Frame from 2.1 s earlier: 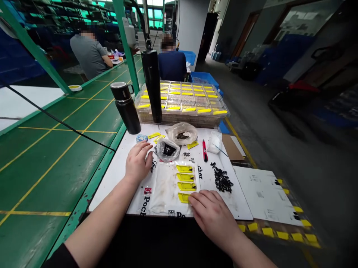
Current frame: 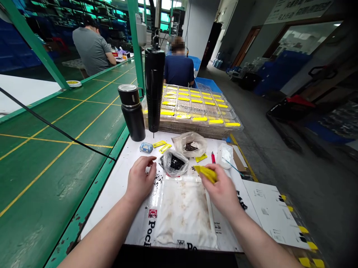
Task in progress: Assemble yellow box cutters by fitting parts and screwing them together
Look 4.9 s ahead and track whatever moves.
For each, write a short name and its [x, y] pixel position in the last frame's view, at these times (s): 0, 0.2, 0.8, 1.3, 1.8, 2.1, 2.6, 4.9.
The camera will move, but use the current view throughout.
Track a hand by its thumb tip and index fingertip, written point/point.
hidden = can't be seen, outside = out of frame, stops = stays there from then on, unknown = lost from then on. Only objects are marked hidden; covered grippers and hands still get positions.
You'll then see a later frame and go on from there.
bunch of yellow box cutter bodies: [206, 173] [218, 120] [225, 109] [214, 108] [213, 110] [213, 112] [212, 110] hidden
right hand: [203, 173]/[202, 165] [210, 124]/[217, 112] [220, 112]/[223, 108] [209, 110]/[211, 106] [209, 112]/[209, 110] [208, 111]/[209, 110] [207, 109]/[209, 105] unknown

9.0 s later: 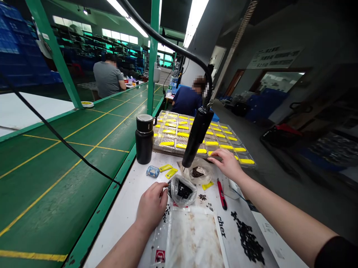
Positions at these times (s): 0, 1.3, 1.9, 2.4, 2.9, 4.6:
right hand: [208, 157]/[211, 157] [172, 135]/[176, 132] [160, 135]/[162, 131] [160, 136]/[162, 133] [162, 127]/[164, 124] unknown

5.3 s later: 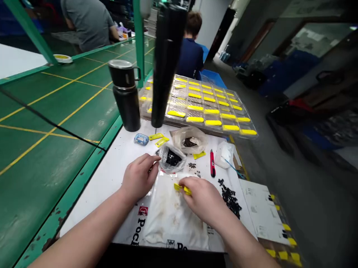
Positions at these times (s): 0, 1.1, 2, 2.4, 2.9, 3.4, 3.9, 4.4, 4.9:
yellow box cutter shell half: [182, 189] [189, 184] [189, 180] [192, 181] stops
yellow box cutter shell half: hidden hidden [196, 190] [180, 200] [168, 199] [170, 199] [174, 194] [174, 193] [170, 193]
yellow box cutter shell half: hidden [195, 189] [199, 193] [194, 199] [193, 199] [192, 204] [190, 197] [191, 197] [192, 197]
left hand: [157, 164]/[161, 160] [173, 189]/[171, 184] [180, 189]/[176, 178] [185, 201]/[184, 200] [165, 194]/[169, 193] [166, 205]/[166, 198] [169, 197]/[168, 194] [170, 197]/[169, 193] [171, 182]/[171, 180]
right hand: [184, 190]/[178, 188] [190, 188]/[186, 183] [195, 192]/[185, 182] [181, 205]/[185, 200] [191, 204]/[184, 202] [196, 207]/[196, 204] [193, 198]/[194, 197] [193, 201]/[194, 197] [194, 187]/[191, 181]

